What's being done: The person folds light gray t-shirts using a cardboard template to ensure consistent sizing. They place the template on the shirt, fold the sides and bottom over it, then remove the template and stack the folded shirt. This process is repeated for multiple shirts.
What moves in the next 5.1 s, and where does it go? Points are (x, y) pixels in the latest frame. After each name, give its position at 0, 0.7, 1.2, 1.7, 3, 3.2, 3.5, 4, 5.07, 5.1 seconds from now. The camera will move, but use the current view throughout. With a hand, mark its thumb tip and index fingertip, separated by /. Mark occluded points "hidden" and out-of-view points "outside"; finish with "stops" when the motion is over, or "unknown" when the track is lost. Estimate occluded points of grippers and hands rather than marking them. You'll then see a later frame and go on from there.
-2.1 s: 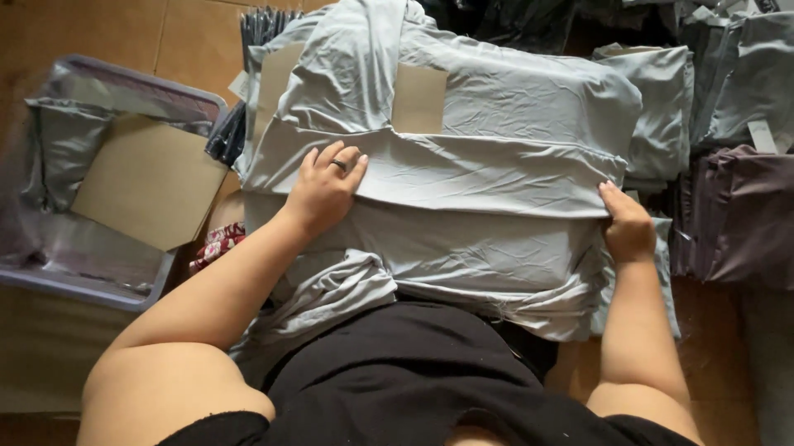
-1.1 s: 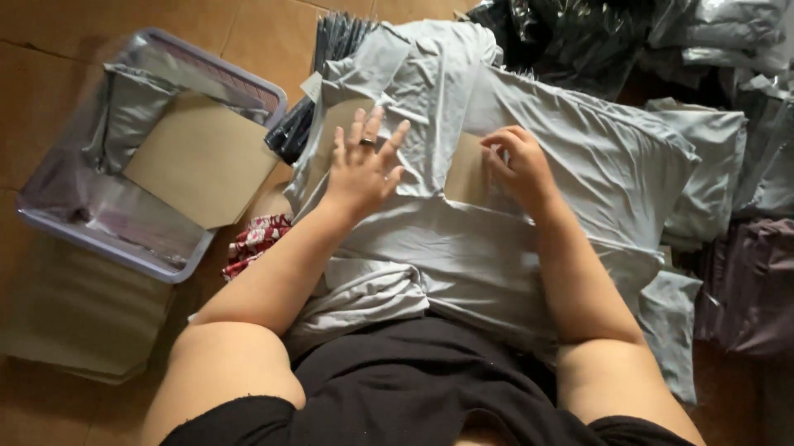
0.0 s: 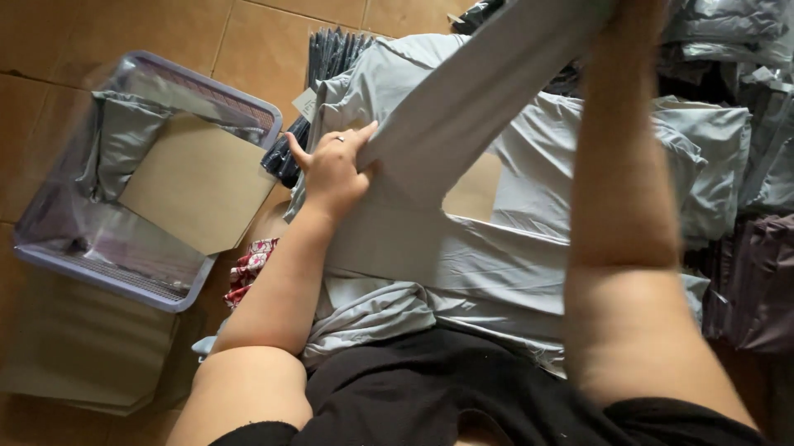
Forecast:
light gray long-sleeve shirt: (484, 223) (499, 225) (501, 212) (487, 205) (500, 203) (497, 202) (498, 207) (490, 205) (507, 197) (508, 197)
left hand: (363, 171)/(375, 128) (357, 170)/(374, 167) (386, 173)/(386, 179) (425, 167)/(410, 138) (471, 222)/(482, 159) (470, 224)/(480, 160) (470, 225)/(478, 158) (409, 126)/(421, 90) (397, 22)/(382, 35) (405, 26)/(383, 41)

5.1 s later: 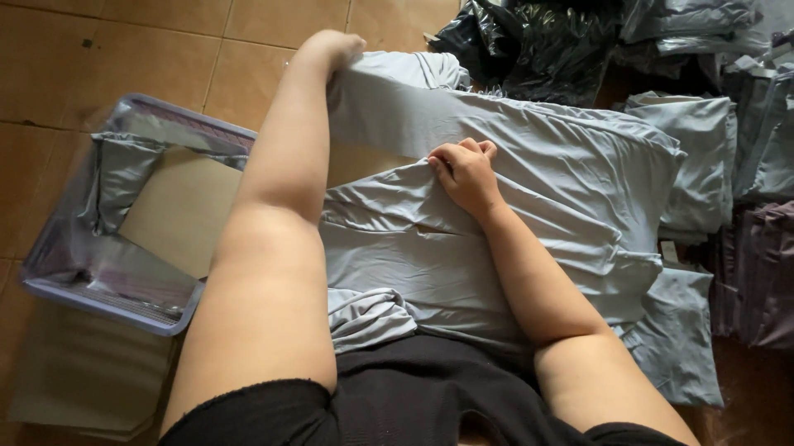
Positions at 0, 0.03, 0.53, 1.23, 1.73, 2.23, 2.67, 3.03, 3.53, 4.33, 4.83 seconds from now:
light gray long-sleeve shirt: (478, 204) (479, 205) (458, 209) (465, 222) (466, 221) (449, 221) (441, 218) (441, 223) (463, 226) (455, 234) (471, 235)
left hand: (356, 46)/(346, 59) (364, 49)/(347, 64) (334, 152)/(332, 152) (325, 220)/(312, 225) (321, 234)/(307, 232) (325, 237)/(315, 230) (324, 240)/(313, 233) (328, 243)/(324, 227) (312, 231)/(324, 227) (451, 235)/(471, 228) (471, 292)/(494, 235)
right hand: (432, 159)/(431, 163) (432, 159)/(431, 163) (424, 168)/(444, 132) (713, 219)/(698, 228) (680, 269)/(702, 242) (468, 123)/(465, 120) (402, 76)/(403, 86) (608, 98)/(595, 96) (791, 267)/(793, 263) (634, 252)/(640, 254) (694, 260)/(709, 265)

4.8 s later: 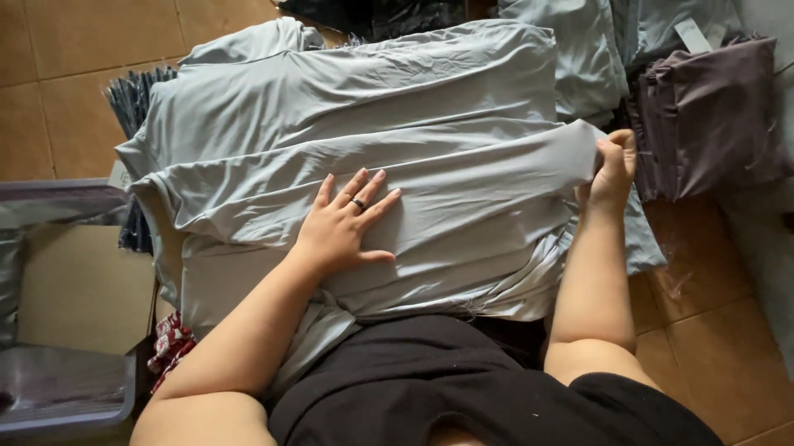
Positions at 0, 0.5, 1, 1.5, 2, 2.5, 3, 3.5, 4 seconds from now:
light gray long-sleeve shirt: (378, 201) (373, 195) (373, 193) (373, 190) (374, 193) (360, 195) (358, 197) (361, 196) (321, 207)
left hand: (395, 260)/(397, 194) (396, 263)/(400, 192) (396, 262)/(400, 192) (396, 261)/(398, 192) (395, 260)/(398, 194) (393, 260)/(396, 194) (392, 261)/(396, 195) (491, 219)/(494, 158) (369, 186)/(364, 177)
right hand: (595, 145)/(609, 144) (504, 163)/(510, 128) (550, 132)/(546, 114) (576, 125)/(579, 117) (578, 156)/(586, 148) (538, 173)/(524, 145) (539, 164)/(550, 136) (508, 185)/(524, 173) (437, 280)/(415, 232)

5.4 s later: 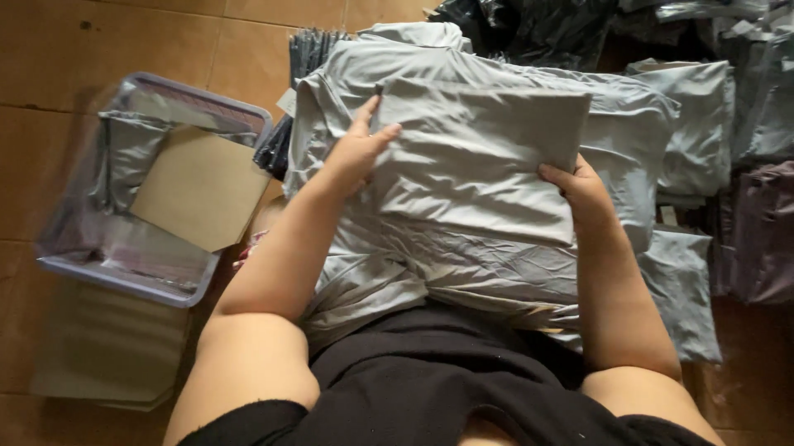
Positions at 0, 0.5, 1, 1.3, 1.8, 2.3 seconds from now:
light gray long-sleeve shirt: (478, 161) (471, 177) (473, 173) stops
left hand: (396, 126)/(374, 101) (402, 191)/(421, 158) (473, 163)/(481, 119) (437, 137)/(424, 97) (332, 110)/(328, 78) (355, 155)/(353, 125)
right hand: (534, 169)/(541, 154) (514, 240)/(521, 214) (511, 154)/(520, 119) (527, 148)/(559, 113) (572, 171)/(569, 161) (538, 195)/(540, 181)

